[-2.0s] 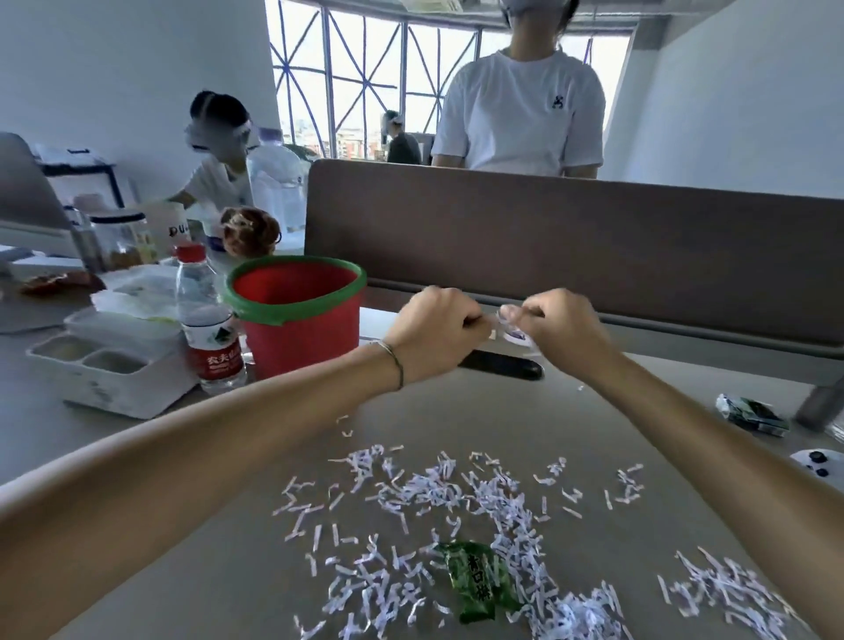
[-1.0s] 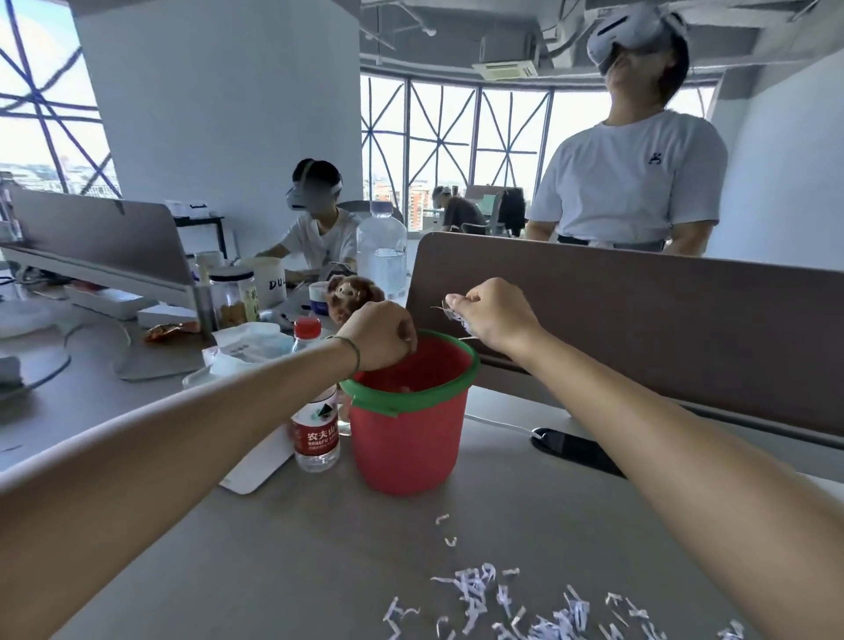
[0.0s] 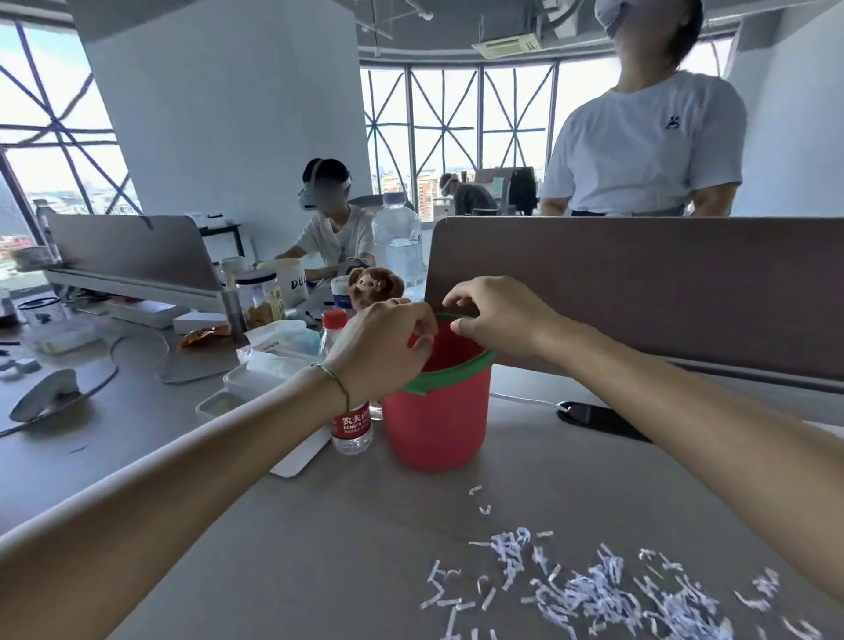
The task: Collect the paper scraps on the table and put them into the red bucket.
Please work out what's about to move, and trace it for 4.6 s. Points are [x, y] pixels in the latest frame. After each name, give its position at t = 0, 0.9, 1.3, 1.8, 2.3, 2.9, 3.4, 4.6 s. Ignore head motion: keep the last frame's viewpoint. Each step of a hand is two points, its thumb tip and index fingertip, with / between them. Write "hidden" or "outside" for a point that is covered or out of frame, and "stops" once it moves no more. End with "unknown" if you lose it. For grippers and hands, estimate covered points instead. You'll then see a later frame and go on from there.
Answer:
white shredded paper scraps: [600, 594] [623, 638] [671, 624] [668, 618] [661, 593] [531, 339] [480, 313] [668, 617]
left hand: [426, 334]/[435, 333] outside/[587, 582] outside/[626, 609] [611, 611]/[564, 618] [609, 519]/[570, 545] [476, 290]/[451, 322] [447, 313]/[428, 333] [469, 454]/[477, 425]
right hand: [455, 325]/[447, 309] [666, 636]/[645, 575] outside/[691, 579] outside/[698, 639] [650, 521]/[700, 567] [513, 308]/[549, 333] [469, 285]/[494, 306] [530, 432]/[502, 427]

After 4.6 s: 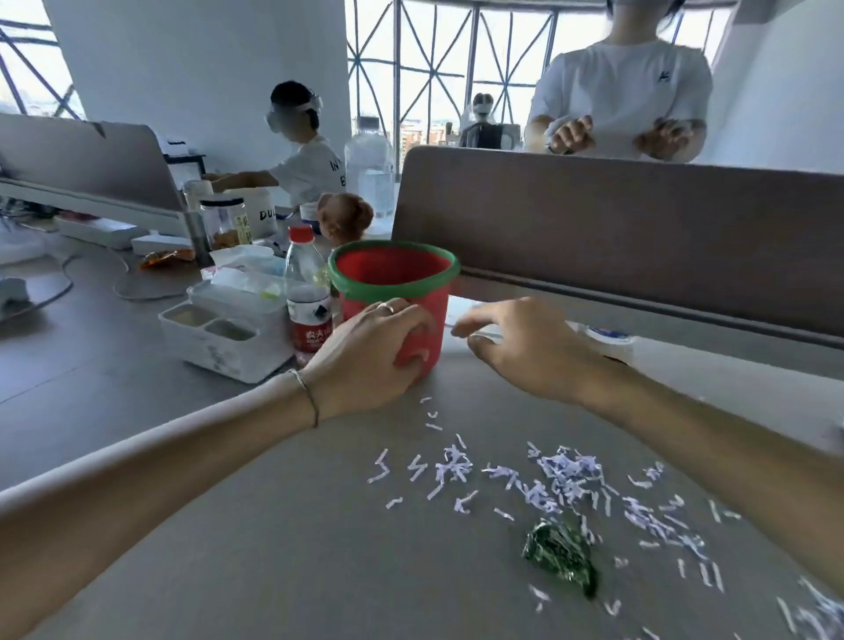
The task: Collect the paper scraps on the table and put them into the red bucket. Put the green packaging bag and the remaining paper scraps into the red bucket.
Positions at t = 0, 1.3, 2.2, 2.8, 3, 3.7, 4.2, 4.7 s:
green packaging bag: [561, 553] [597, 459] [809, 510] [705, 451] [681, 417] [526, 235] [470, 208] [419, 217]
white shredded paper scraps: [567, 478] [557, 445] outside [677, 556] [621, 460] [474, 238] [406, 264] hidden
left hand: [419, 355]/[430, 332] [552, 463]/[524, 401] outside/[783, 634] [678, 535]/[628, 533] [642, 450]/[599, 459] [483, 219]/[459, 254] [415, 243]/[406, 260] [379, 254]/[387, 273]
right hand: [475, 336]/[451, 332] [573, 444]/[620, 464] [748, 489]/[835, 546] [664, 443]/[728, 472] [639, 408]/[701, 440] [501, 236]/[533, 264] [451, 213]/[479, 238] [412, 210]/[429, 236]

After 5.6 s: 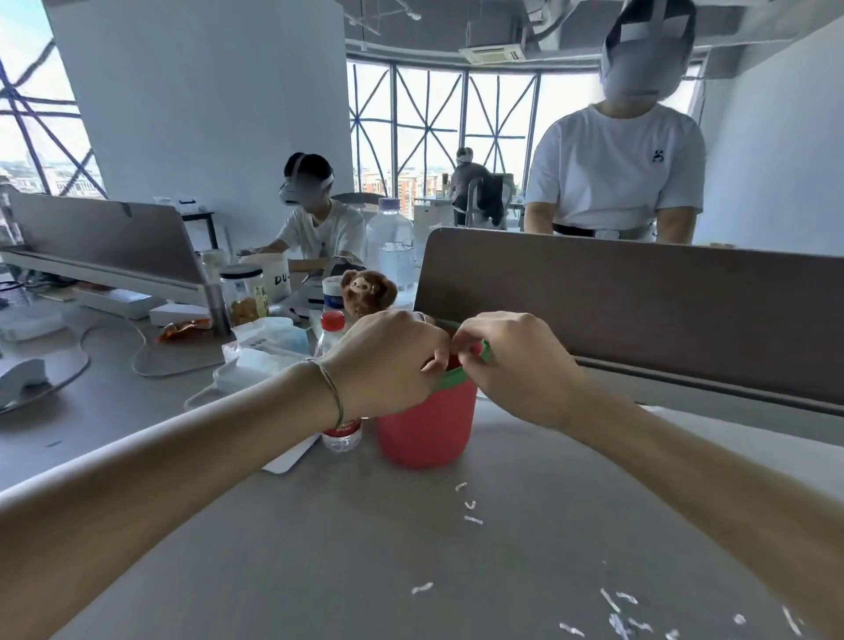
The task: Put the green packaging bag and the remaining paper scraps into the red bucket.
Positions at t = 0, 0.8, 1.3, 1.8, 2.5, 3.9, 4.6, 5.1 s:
left hand: [437, 357]/[445, 365] outside/[478, 580] outside outside outside outside outside [706, 614]/[653, 617]
right hand: [471, 353]/[456, 360] outside/[510, 613] outside outside outside outside outside outside

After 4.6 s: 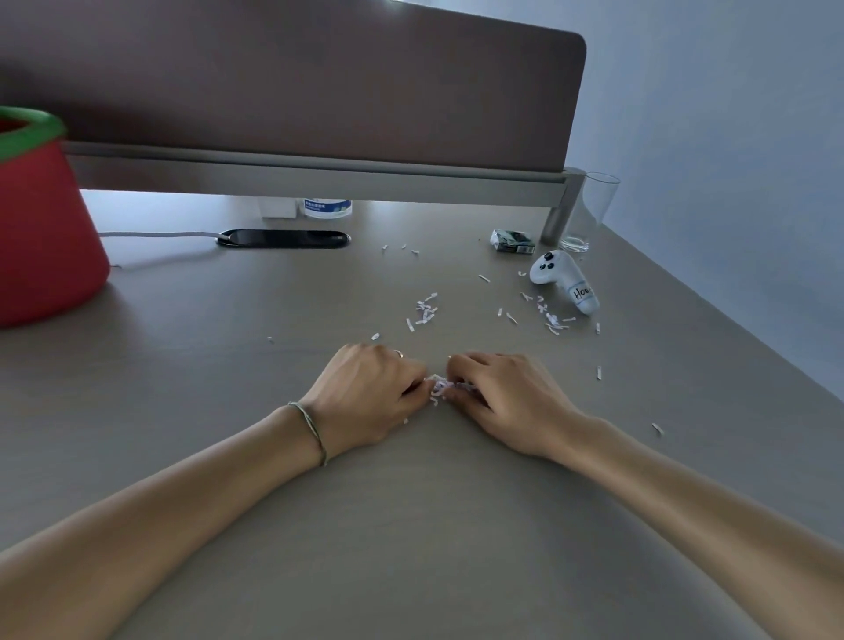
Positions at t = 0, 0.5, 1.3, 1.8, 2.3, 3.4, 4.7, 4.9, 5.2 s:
white shredded paper scraps: [439, 388] [349, 345] outside outside outside hidden [384, 412] stops
left hand: [431, 375]/[390, 388] [327, 330]/[284, 349] outside outside outside outside [394, 354]/[399, 304] [384, 300]/[382, 264] [402, 266]/[389, 236]
right hand: [443, 387]/[465, 388] [359, 340]/[400, 358] [29, 32]/[84, 90] outside/[26, 59] outside outside [474, 284]/[487, 268] [488, 277]/[508, 266] [466, 306]/[478, 275]

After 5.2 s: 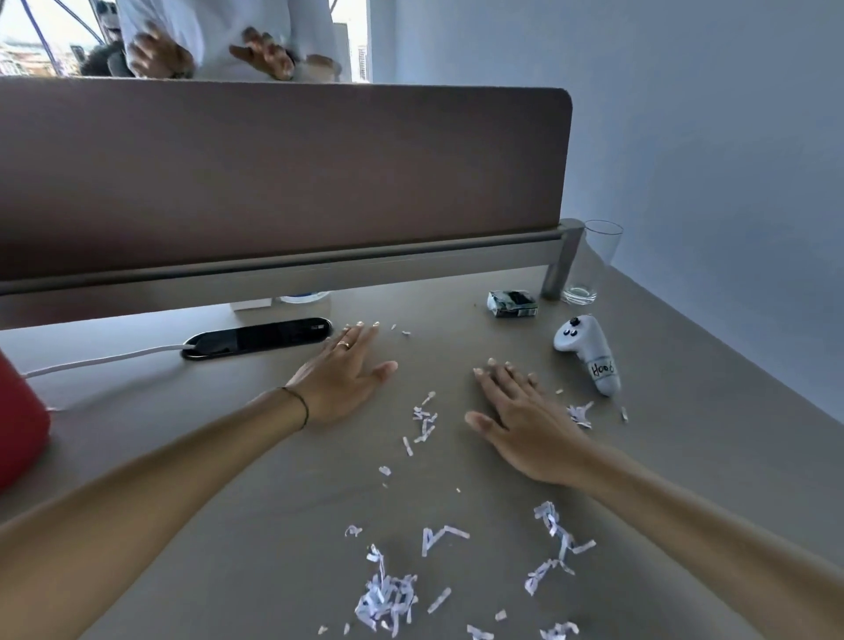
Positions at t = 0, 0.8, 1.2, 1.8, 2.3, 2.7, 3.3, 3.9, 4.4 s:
white shredded paper scraps: [386, 598] [386, 598] [485, 459] [528, 537] [411, 598] [456, 602] [428, 600] [400, 564] [482, 524]
left hand: [392, 364]/[374, 323] [519, 445]/[527, 415] [452, 453]/[446, 397] [501, 565]/[507, 477] outside/[362, 509] outside/[448, 530] [422, 634]/[419, 515] outside/[362, 514] [483, 637]/[451, 498]
right hand: [470, 409]/[479, 362] [552, 419]/[552, 375] [508, 497]/[493, 425] [598, 526]/[586, 449] [449, 627]/[428, 510] [476, 629]/[473, 504] outside/[438, 511] [406, 557]/[440, 563] [472, 465]/[522, 507]

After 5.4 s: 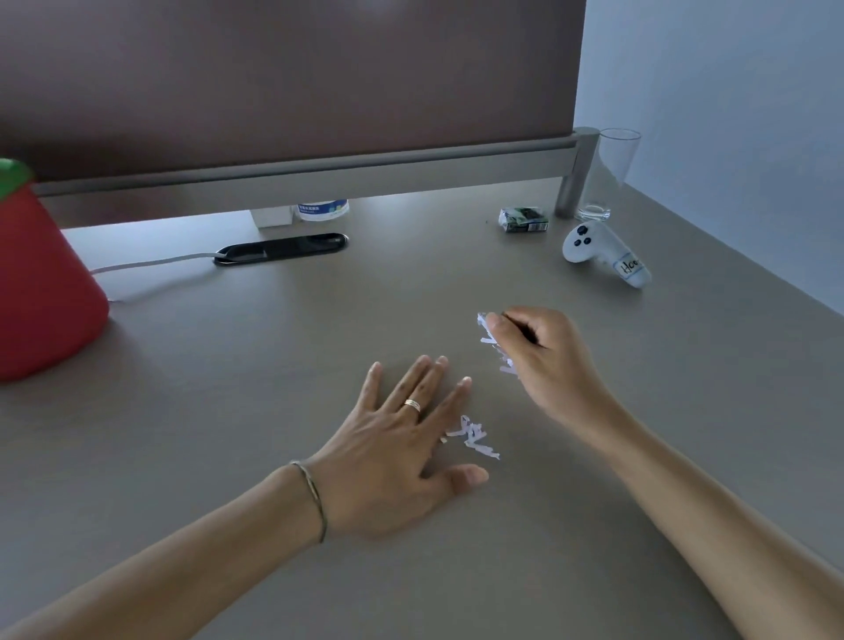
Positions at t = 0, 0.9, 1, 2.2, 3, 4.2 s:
white shredded paper scraps: [494, 343] [492, 346] [493, 347] [35, 126] outside hidden
left hand: [483, 467]/[471, 371] [494, 419]/[476, 413] [487, 410]/[465, 408] outside outside outside
right hand: [490, 310]/[529, 346] [489, 318]/[521, 356] [488, 319]/[520, 357] [40, 100]/[62, 120] outside outside

